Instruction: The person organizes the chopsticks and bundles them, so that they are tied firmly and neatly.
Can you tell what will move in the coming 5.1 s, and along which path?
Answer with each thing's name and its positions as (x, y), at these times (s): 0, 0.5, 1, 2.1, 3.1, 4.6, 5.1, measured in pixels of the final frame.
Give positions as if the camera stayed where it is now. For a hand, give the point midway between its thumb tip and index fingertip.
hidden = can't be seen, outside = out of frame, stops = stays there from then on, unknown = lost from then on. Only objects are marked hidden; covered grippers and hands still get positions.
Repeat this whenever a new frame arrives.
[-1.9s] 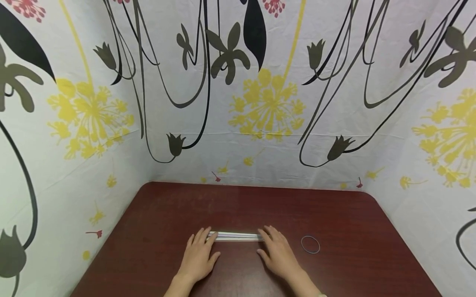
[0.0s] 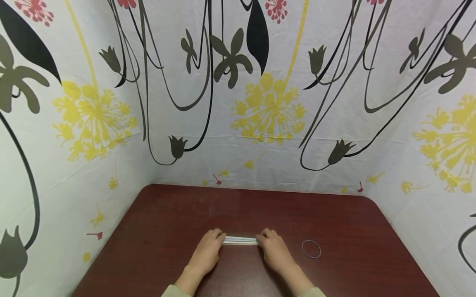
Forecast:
left hand: (225, 241) (225, 242) (225, 244) (226, 245) (226, 246) (226, 247) (226, 252)
right hand: (264, 241) (263, 242) (263, 242) (262, 243) (263, 242) (263, 247) (260, 252)

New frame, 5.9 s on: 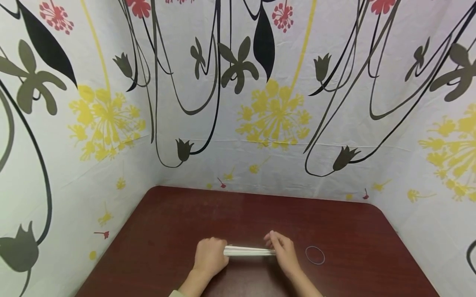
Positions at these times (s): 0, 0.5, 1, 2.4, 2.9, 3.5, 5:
blue rubber band: (315, 255) (315, 255) (315, 255) (315, 255) (315, 255) (310, 253) (293, 253)
left hand: (224, 255) (229, 249) (232, 247) (231, 245) (228, 247) (227, 248) (228, 251)
right hand: (272, 237) (274, 233) (273, 233) (285, 229) (293, 237) (310, 253) (296, 249)

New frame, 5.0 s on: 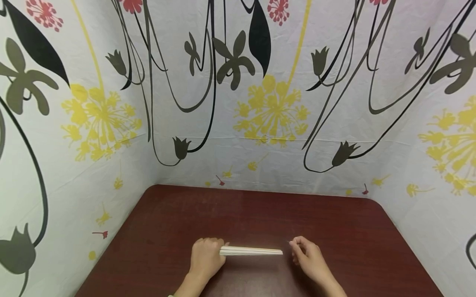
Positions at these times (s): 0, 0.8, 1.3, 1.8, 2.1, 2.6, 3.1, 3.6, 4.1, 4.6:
bundle of white chopsticks: (240, 251) (241, 250) (238, 247) (238, 246) (240, 248) (242, 250) (234, 243) (234, 241) (238, 244) (239, 248)
blue rubber band: (292, 250) (281, 251) (276, 249) (274, 248) (272, 249) (266, 254) (265, 247) (263, 252) (274, 250) (268, 253)
right hand: (295, 246) (285, 253) (282, 259) (276, 260) (271, 261) (264, 268) (268, 261) (261, 259) (276, 251) (269, 257)

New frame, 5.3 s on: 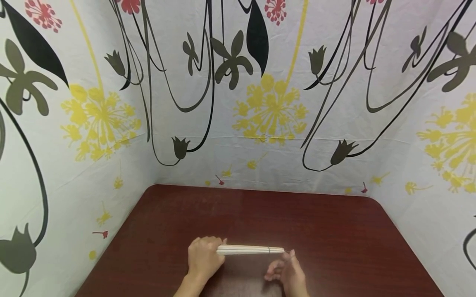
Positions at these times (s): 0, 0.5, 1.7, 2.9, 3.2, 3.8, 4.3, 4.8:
bundle of white chopsticks: (239, 250) (240, 250) (227, 241) (230, 242) (231, 246) (232, 249) (231, 252) (232, 256)
blue rubber band: (271, 252) (270, 251) (262, 246) (263, 243) (266, 246) (266, 249) (268, 254) (269, 261)
left hand: (225, 246) (224, 243) (212, 237) (216, 240) (216, 242) (216, 244) (215, 247) (217, 249)
right hand: (290, 256) (273, 253) (266, 264) (268, 254) (272, 254) (282, 255) (280, 263) (274, 260)

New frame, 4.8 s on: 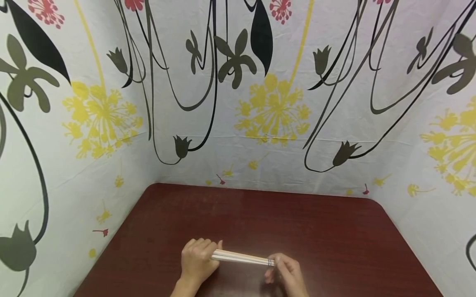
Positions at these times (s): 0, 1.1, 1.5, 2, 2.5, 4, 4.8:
bundle of white chopsticks: (234, 257) (234, 256) (235, 254) (240, 252) (243, 245) (244, 241) (247, 247)
blue rubber band: (271, 262) (266, 259) (266, 255) (268, 254) (269, 246) (269, 243) (268, 249)
left hand: (218, 249) (218, 250) (220, 247) (225, 245) (226, 237) (228, 233) (230, 239)
right hand: (276, 261) (276, 259) (273, 258) (270, 255) (274, 248) (275, 245) (266, 250)

